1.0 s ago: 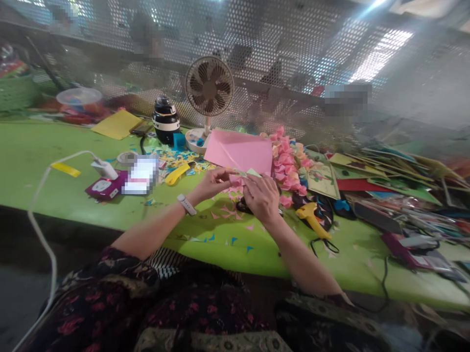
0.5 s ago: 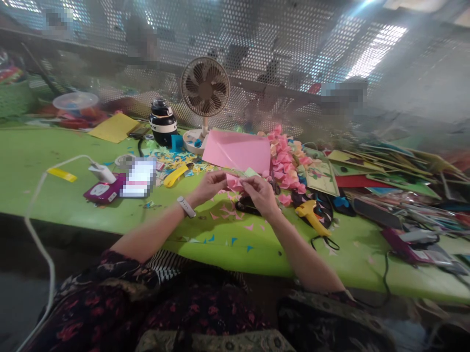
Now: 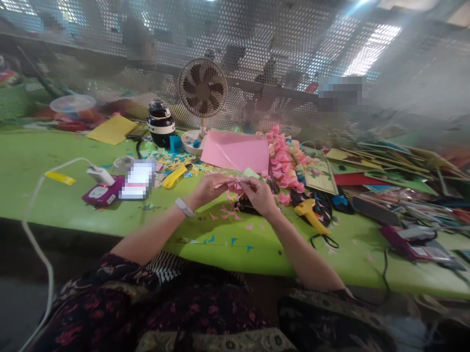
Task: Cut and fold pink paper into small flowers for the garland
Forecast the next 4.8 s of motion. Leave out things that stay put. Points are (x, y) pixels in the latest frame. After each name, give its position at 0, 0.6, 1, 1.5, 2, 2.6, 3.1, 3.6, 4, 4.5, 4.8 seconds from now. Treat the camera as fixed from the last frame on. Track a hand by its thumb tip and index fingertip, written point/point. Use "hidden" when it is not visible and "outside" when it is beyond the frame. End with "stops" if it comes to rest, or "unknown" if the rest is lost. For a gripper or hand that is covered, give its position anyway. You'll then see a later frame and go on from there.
right hand: (239, 183)/(238, 187) (239, 181)/(238, 187) (237, 183)/(239, 187) (249, 179)/(245, 178) (248, 179)/(246, 179) (248, 179)/(246, 180) (246, 185)/(240, 178) (241, 186)/(237, 181) (244, 185)/(236, 182) (244, 187)/(236, 187) (238, 189)/(233, 189)

